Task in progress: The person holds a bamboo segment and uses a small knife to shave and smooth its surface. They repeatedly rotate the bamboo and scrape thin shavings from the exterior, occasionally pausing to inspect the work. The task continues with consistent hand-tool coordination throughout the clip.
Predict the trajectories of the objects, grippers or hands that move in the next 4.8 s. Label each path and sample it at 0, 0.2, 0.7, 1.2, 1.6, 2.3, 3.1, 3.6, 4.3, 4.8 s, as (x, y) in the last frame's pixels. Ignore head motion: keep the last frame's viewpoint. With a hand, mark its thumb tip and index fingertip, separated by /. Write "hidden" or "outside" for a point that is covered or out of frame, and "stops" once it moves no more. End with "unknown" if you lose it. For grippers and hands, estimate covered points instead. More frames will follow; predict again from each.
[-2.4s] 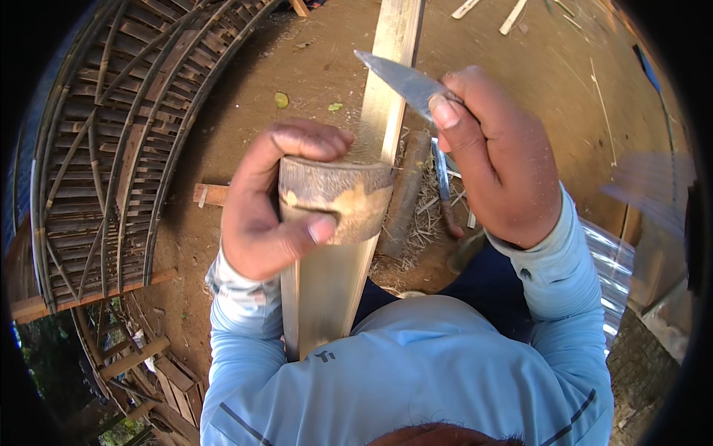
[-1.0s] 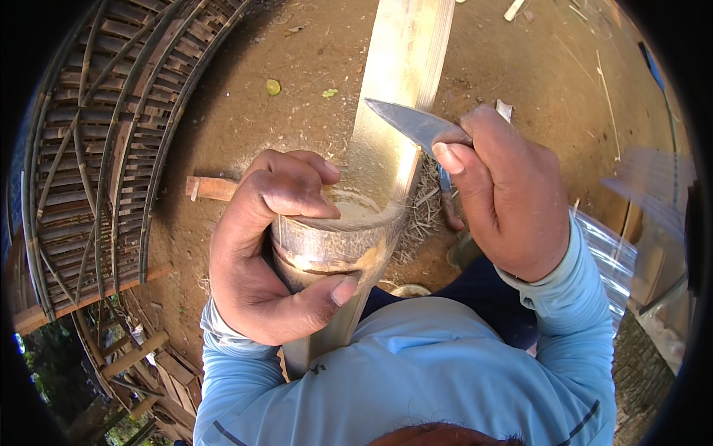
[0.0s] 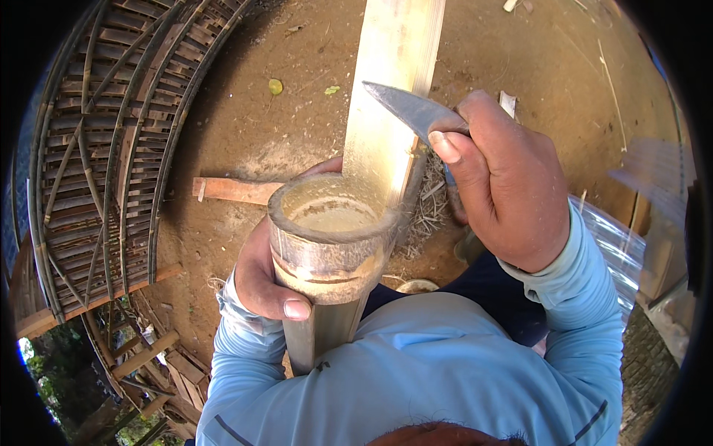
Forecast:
carved bamboo segment: (334, 236) (335, 237) (337, 238) (334, 235) (325, 235) (321, 239) (323, 239) (319, 238) (319, 234) (324, 235)
small pointed knife: (429, 117) (426, 135) (432, 154) (418, 110) (389, 191) (411, 132) (416, 192) (437, 173) (397, 90) (382, 187)
left hand: (309, 305)/(333, 163) (310, 306)/(331, 163) (312, 307)/(332, 160) (311, 299)/(338, 162) (304, 296)/(333, 182) (304, 310)/(332, 156) (309, 308)/(339, 162) (297, 310)/(344, 171) (289, 311)/(341, 164) (303, 305)/(340, 170)
right hand: (446, 139)/(454, 138) (445, 156)/(453, 153) (446, 176)/(457, 171) (442, 141)/(451, 138) (414, 210)/(434, 203) (442, 156)/(452, 151) (439, 211)/(453, 202) (457, 193)/(469, 188) (433, 120)/(446, 113) (409, 210)/(428, 197)

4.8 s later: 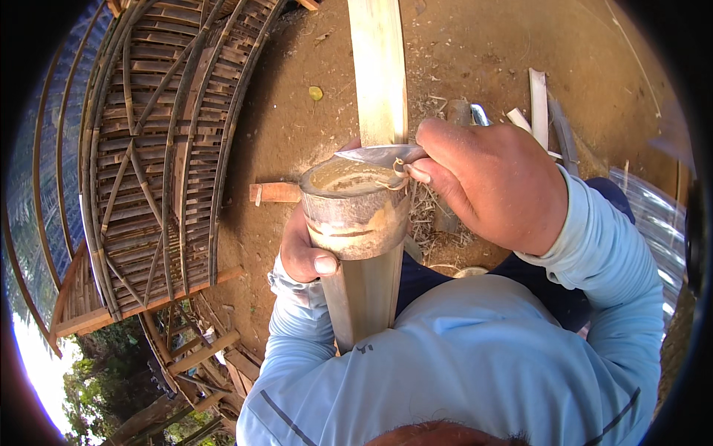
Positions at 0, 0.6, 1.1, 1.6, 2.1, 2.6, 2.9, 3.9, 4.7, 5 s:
small pointed knife: (396, 155) (425, 152) (445, 122) (498, 83) (438, 137) (483, 95) (435, 181) hidden (448, 171) (474, 123)
small bamboo shaving: (398, 174) (405, 190) (437, 149) (488, 92) hidden hidden hidden hidden hidden hidden
left hand: (333, 261)/(368, 152) (332, 258)/(378, 157) (328, 263)/(375, 141) (321, 257)/(365, 137) (323, 265)/(376, 138) (318, 262)/(363, 139) (317, 260)/(373, 147) (328, 263)/(364, 137) (340, 266)/(367, 151) (343, 264)/(370, 145)
right hand: (421, 172)/(439, 160) (428, 195)/(420, 164) (419, 167)/(417, 169) (476, 109)/(466, 116) (412, 196)/(416, 174) (453, 132)/(444, 108) (446, 201)/(421, 153) (444, 194)/(424, 118) (468, 190)/(468, 157) (495, 144)/(475, 138)

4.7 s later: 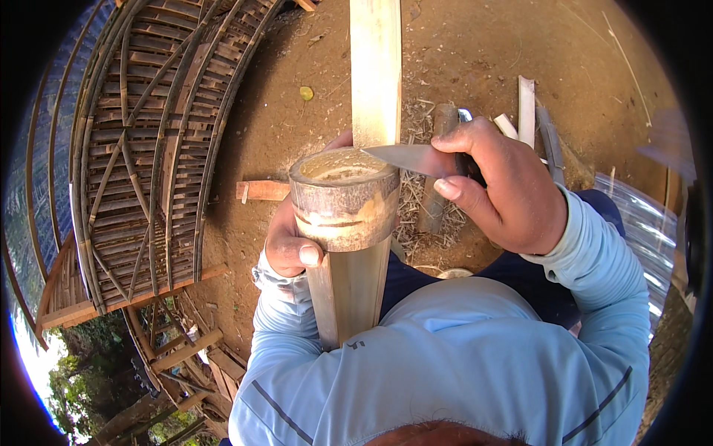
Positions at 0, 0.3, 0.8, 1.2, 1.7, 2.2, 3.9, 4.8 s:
small pointed knife: (429, 161) (455, 116) (410, 89) (409, 79) (386, 74) (384, 147) (388, 76) (393, 76)
left hand: (321, 249)/(352, 144) (324, 246)/(356, 138) (282, 238)/(377, 174) (292, 278)/(382, 207) (295, 283)/(370, 215) (298, 285)/(366, 220) (316, 299)/(358, 205) (312, 296)/(362, 215)
right hand: (448, 179)/(448, 148) (474, 135)/(456, 131) (427, 108)/(416, 88) (425, 93)/(417, 77) (396, 83)/(415, 91) (395, 158)/(407, 153) (397, 90)/(412, 90) (401, 91)/(410, 97)

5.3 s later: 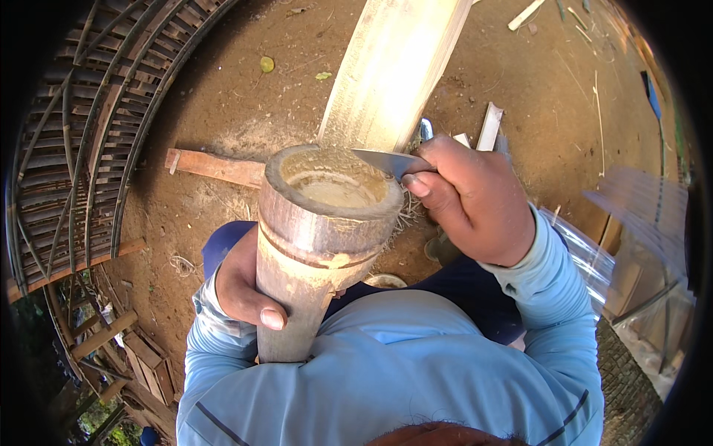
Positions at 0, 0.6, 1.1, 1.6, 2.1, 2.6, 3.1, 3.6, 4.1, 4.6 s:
small pointed knife: (401, 165) (408, 159) (405, 151) (456, 145) (506, 103) (444, 96) (423, 87) (404, 107) (403, 140) (424, 112)
left hand: (277, 322)/(336, 222) (284, 322)/(343, 225) (277, 318)/(347, 221) (276, 319)/(348, 226) (266, 322)/(337, 211) (301, 330)/(313, 190) unknown
right hand: (415, 184)/(423, 175) (433, 185)/(378, 148) (419, 180)/(405, 169) (428, 183)/(423, 170) (500, 126)/(484, 108) (453, 115)/(457, 111) (425, 110)/(447, 114) (413, 128)/(435, 129) (412, 167)/(430, 163) (431, 140)/(451, 140)

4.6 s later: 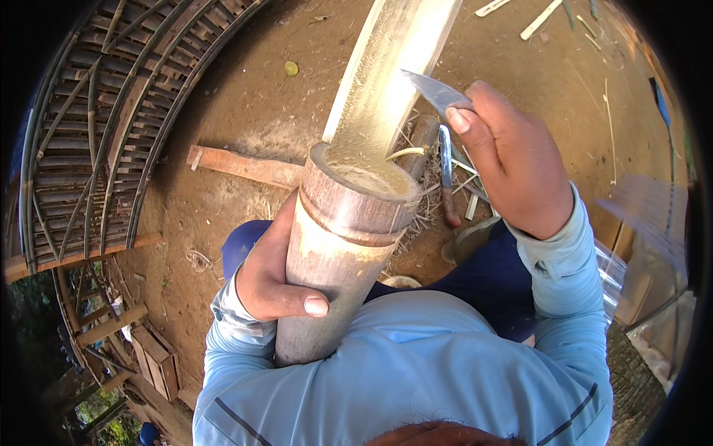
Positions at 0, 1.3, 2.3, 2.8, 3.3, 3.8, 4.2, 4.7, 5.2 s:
carved bamboo segment: (360, 196) (351, 198) (356, 206) (357, 206) (358, 206) (356, 205) stops
small pointed knife: (446, 98) (439, 93) (434, 102) (407, 168) (435, 101) (431, 99) (426, 115) (401, 161) (425, 93)
right hand: (452, 121)/(469, 124) (444, 113)/(460, 118) (436, 131)/(454, 128) (425, 181)/(439, 174) (448, 118)/(466, 124) (438, 119)/(457, 115) (431, 138)/(450, 134) (418, 182)/(428, 170) (438, 113)/(453, 115)

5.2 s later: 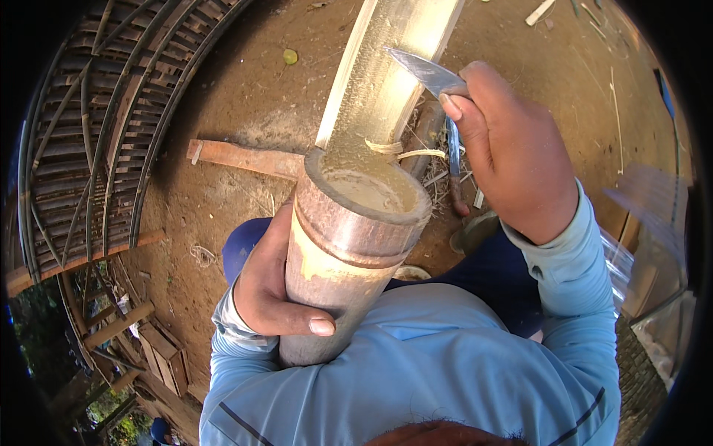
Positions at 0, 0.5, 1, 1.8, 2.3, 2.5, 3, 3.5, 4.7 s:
carved bamboo segment: (362, 209) (363, 210) (362, 211) (359, 213) (362, 221) (359, 226) (358, 224) (362, 219) (366, 218)
small pointed knife: (440, 81) (422, 119) (420, 135) (413, 136) (414, 164) (412, 172) (449, 151) (477, 118) (504, 127)
right hand: (455, 103)/(471, 106) (442, 146)/(450, 134) (450, 152)/(458, 146) (438, 165)/(440, 149) (440, 187)/(438, 167) (450, 191)/(447, 176) (471, 172)/(466, 161) (493, 136)/(491, 131) (477, 174)/(466, 132)

